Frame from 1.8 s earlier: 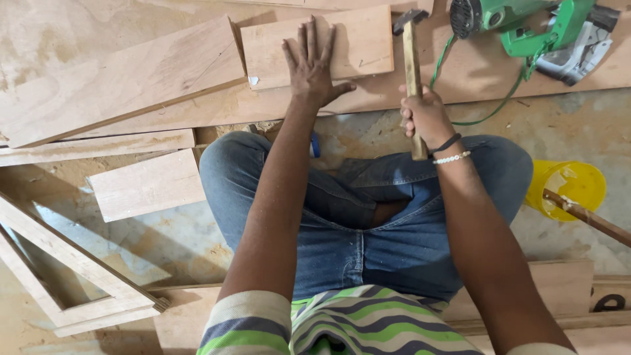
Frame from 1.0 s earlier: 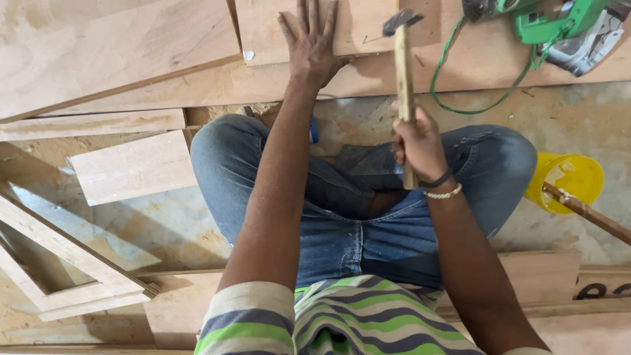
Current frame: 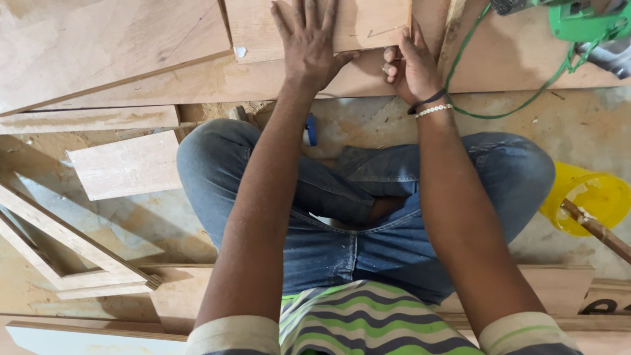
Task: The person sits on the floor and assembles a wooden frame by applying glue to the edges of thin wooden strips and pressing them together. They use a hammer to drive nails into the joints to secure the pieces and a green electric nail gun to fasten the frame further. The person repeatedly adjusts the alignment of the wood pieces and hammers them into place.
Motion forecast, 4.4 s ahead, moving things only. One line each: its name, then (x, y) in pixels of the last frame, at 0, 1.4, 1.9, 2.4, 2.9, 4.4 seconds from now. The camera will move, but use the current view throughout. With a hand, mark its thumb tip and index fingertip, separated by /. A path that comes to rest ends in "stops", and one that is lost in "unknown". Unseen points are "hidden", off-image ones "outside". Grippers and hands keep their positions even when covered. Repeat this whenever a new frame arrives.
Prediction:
wooden-handled hammer: (453, 25) (453, 25) (452, 24) (429, 72) (408, 75) (380, 91)
layered plywood block with white spot: (319, 22) (327, 28) (318, 24) (299, 27) (295, 35) (296, 34)
right hand: (407, 32)/(402, 11) (404, 24)/(399, 11) (438, 23)/(456, 15) (421, 95)/(416, 90) (399, 109)/(406, 90) (369, 102)/(378, 88)

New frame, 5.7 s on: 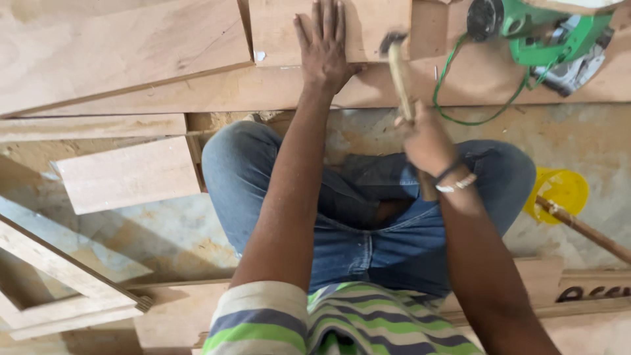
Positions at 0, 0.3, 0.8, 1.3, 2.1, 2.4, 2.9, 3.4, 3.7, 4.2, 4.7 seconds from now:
wooden-handled hammer: (405, 99) (423, 92) (412, 94) (507, 86) (506, 73) (487, 66) (463, 71) (377, 99) (348, 88) (324, 78) (321, 81)
small metal nail: (436, 72) (436, 72) (436, 72) (436, 72) (354, 58) hidden hidden hidden hidden (298, 35) hidden
left hand: (364, 62)/outside (367, 65)/(338, 2) (363, 68)/(338, 7) (393, 84)/(395, 37) (337, 65)/(345, 53) (243, 34)/(246, 32) (270, 59)/(263, 59) (296, 31)/(292, 23) (303, 45)/(302, 37) (305, 39)/(301, 33) (305, 46)/(301, 38)
right hand: (396, 113)/(402, 102) (409, 102)/(417, 95) (397, 108)/(400, 113) (475, 93)/(478, 88) (468, 82)/(472, 76) (458, 79)/(460, 75) (445, 83)/(446, 78) (384, 128)/(374, 112) (362, 120)/(352, 102) (339, 115)/(336, 94) (339, 111)/(338, 87)

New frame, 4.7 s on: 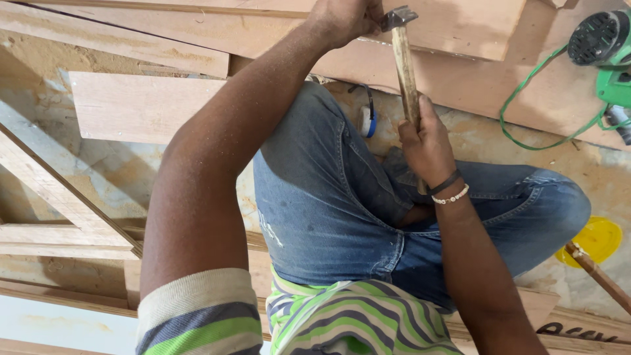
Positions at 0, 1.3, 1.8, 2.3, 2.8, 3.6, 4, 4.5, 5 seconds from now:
wooden-handled hammer: (407, 87) (487, 100) (516, 114) (516, 114) (516, 114) (487, 96) (479, 88) (512, 98) (443, 102)
layered plywood block with white spot: (449, 24) (420, 14) (510, 67) (538, 101) (541, 112) (476, 69) (462, 48) (444, 31) (436, 26)
left hand: (377, 33)/(376, 22) (329, 26)/(308, 3) (377, 72)/(362, 25) (421, 121)/(407, 78) (421, 117)/(405, 81) (383, 70)/(356, 38) (371, 64)/(359, 40) (358, 36)/(330, 30) (356, 40)/(333, 42)
right hand: (403, 119)/(409, 92) (455, 114)/(461, 103) (461, 95)/(456, 88) (472, 94)/(424, 85) (475, 101)/(427, 90) (447, 101)/(456, 98) (447, 110)/(476, 97) (488, 110)/(488, 106) (429, 135)/(426, 119)

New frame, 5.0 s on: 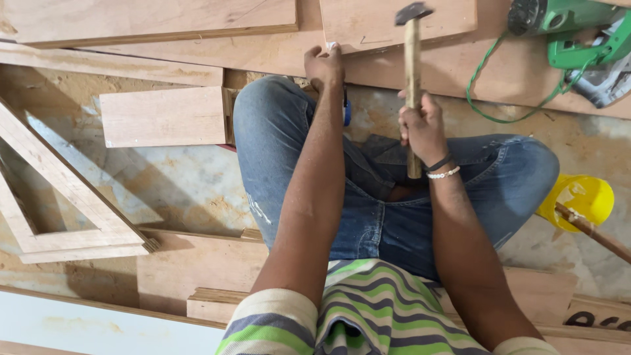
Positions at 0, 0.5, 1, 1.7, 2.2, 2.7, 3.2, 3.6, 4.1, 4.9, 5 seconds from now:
wooden-handled hammer: (412, 79) (380, 79) (378, 75) (461, 53) (517, 61) (534, 76) (516, 74) (542, 58) (542, 41) (442, 51) (444, 68)
left hand: (337, 44)/(317, 49) (339, 43)/(321, 51) (340, 38)/(320, 48) (343, 43)/(338, 54) (343, 47)/(337, 57) (343, 48)/(335, 58) (342, 42)/(335, 52) (343, 43)/(337, 55) (344, 42)/(333, 52) (337, 53)/(331, 62) (337, 51)/(328, 59)
right hand: (404, 108)/(400, 96) (374, 104)/(373, 96) (371, 102)/(373, 94) (420, 96)/(425, 80) (440, 102)/(442, 89) (429, 100)/(435, 87) (427, 108)/(453, 84) (462, 91)/(474, 75) (464, 67)/(457, 73) (442, 90)/(455, 81) (454, 103)/(466, 86)

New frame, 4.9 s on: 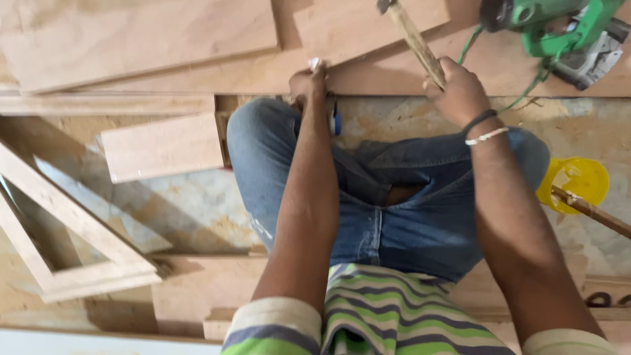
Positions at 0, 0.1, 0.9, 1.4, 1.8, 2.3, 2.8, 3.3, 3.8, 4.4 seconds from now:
wooden-handled hammer: (422, 51) (426, 67) (416, 113) (421, 102) stops
layered plywood block with white spot: (373, 26) (373, 24) (369, 36) (383, 52) (369, 4) (378, 11) (380, 40) (376, 31) (371, 25) (370, 24)
green circular saw with wooden base: (552, 22) (552, 22) (552, 22) (517, 35) (530, 35) outside (560, 56) (494, 52) (480, 48) (471, 43)
left hand: (324, 64)/(320, 74) (323, 63)/(316, 71) (378, 67)/(366, 5) (392, 65)/(373, 20) (362, 52)/(335, 10) (366, 48)/(347, 3) (373, 63)/(360, 21) (376, 57)/(360, 20) (374, 53)/(358, 15) (375, 55)/(361, 15)
right hand: (425, 89)/(437, 78) (439, 100)/(449, 82) (452, 116)/(456, 109) (559, 89)/(508, 101) (549, 63)/(529, 68) outside outside outside/(550, 32) outside/(548, 34) outside/(540, 20)

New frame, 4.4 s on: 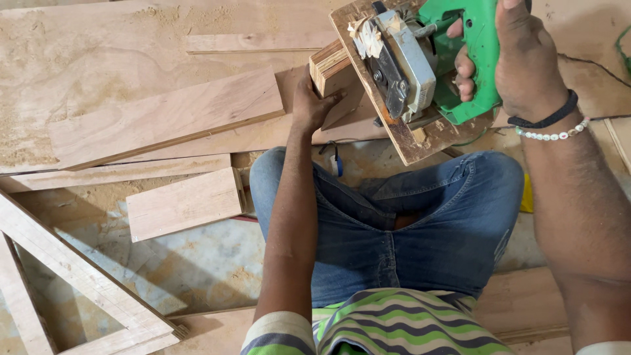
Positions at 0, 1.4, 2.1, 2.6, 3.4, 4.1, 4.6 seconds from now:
layered plywood block with white spot: (337, 71) (334, 69) (335, 70) (336, 69) (351, 71) (337, 71) (336, 71)
green circular saw with wooden base: (418, 67) (421, 64) (413, 46) (413, 34) (452, 21) (431, 68) (426, 64)
left hand: (347, 93)/(328, 66) (316, 85)/(317, 79) (318, 85)/(318, 80) (320, 86)/(319, 78) (324, 95)/(323, 79) (313, 88)/(317, 76) (312, 88)/(317, 75)
right hand: (517, 3)/(460, 41) (521, 5)/(464, 46) outside/(460, 29) outside outside (534, 11)/(473, 43) (528, 9)/(469, 46)

